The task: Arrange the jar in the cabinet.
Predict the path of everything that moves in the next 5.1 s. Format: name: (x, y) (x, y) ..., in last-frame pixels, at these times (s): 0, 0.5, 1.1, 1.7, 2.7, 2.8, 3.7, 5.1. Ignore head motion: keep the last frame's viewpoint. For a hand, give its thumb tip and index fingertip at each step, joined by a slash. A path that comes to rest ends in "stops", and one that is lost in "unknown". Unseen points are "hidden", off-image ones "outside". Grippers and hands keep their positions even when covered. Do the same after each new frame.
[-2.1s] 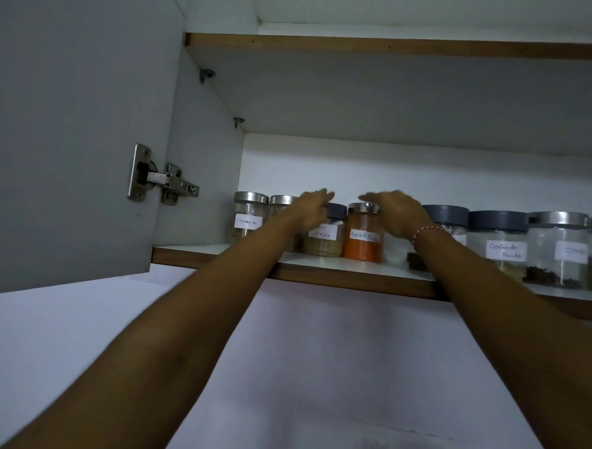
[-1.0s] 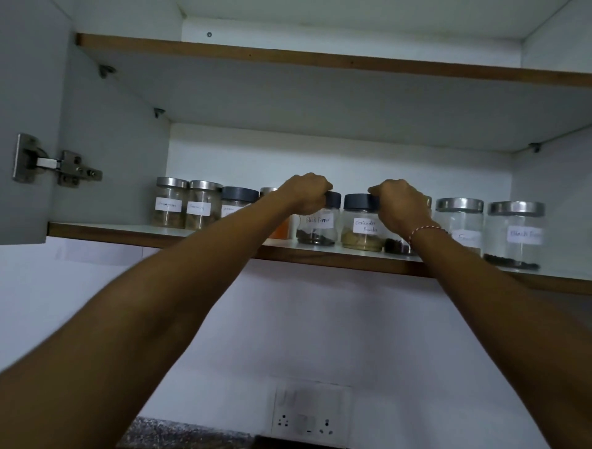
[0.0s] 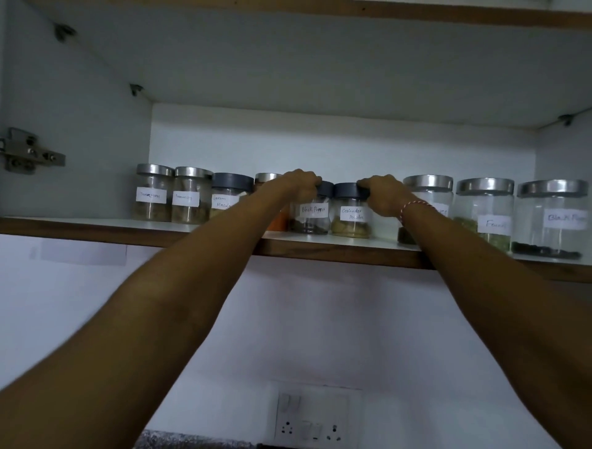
steel-lidded jar of cloves: (426, 209) (426, 209) (432, 214) (407, 214) (402, 211) stops
steel-lidded jar of fennel: (484, 215) (484, 215) (492, 216) (454, 216) (446, 215) stops
steel-lidded jar of black pepper: (550, 218) (550, 218) (550, 218) (550, 218) (550, 218) (550, 218) (515, 220) (489, 221)
left hand: (309, 188)/(312, 187) (342, 170)/(354, 144) (442, 178)/(433, 190) (409, 190)/(407, 197) (468, 197)/(470, 171) (511, 217)/(508, 189) (525, 267)/(489, 227) (533, 271)/(482, 236)
right hand: (368, 195)/(361, 191) (443, 157)/(427, 124) (533, 190)/(497, 178) (480, 199)/(460, 195) (491, 192)/(470, 172) (508, 196)/(491, 173) (532, 213)/(512, 183) (507, 217)/(503, 185)

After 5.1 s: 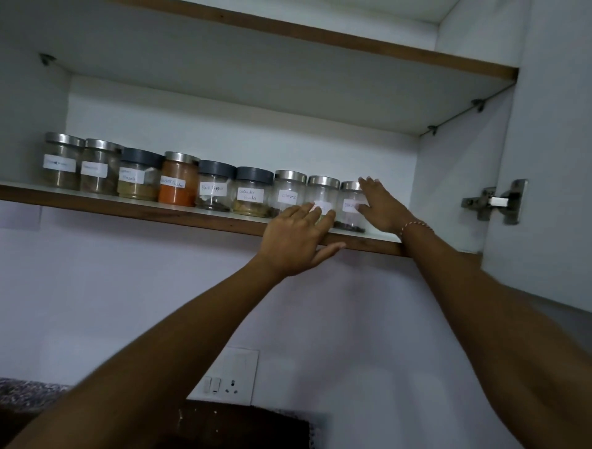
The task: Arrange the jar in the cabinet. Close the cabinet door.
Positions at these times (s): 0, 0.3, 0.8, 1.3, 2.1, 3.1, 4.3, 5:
wooden cabinet door with a white mark: (546, 148) (546, 148) (546, 148) (546, 148) outside outside (419, 96) (420, 65)
left hand: (341, 242)/(323, 216) (343, 257)/(328, 210) (349, 317)/(330, 251) outside unknown
right hand: (357, 204)/(362, 178) (370, 202)/(385, 172) (389, 290)/(416, 240) outside unknown

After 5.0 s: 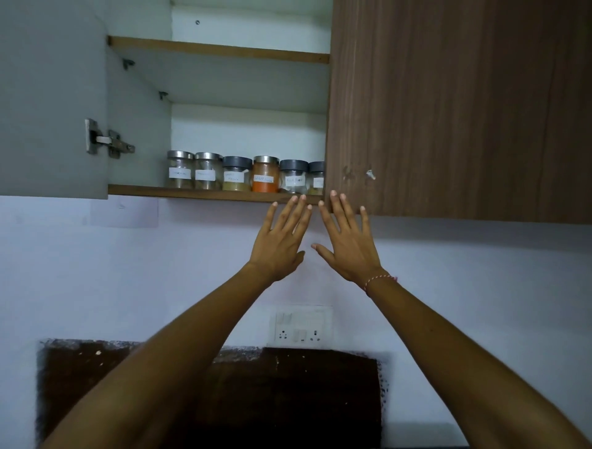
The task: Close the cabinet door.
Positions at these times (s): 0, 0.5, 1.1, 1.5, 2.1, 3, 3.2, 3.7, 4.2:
plain wooden cabinet door: (53, 97) (53, 97) outside outside outside (207, 71) (205, 84) (211, 90) (213, 89)
left hand: (307, 245)/(308, 201) (109, 259)/(81, 183) unknown
right hand: (311, 242)/(326, 202) (102, 249)/(138, 185) unknown

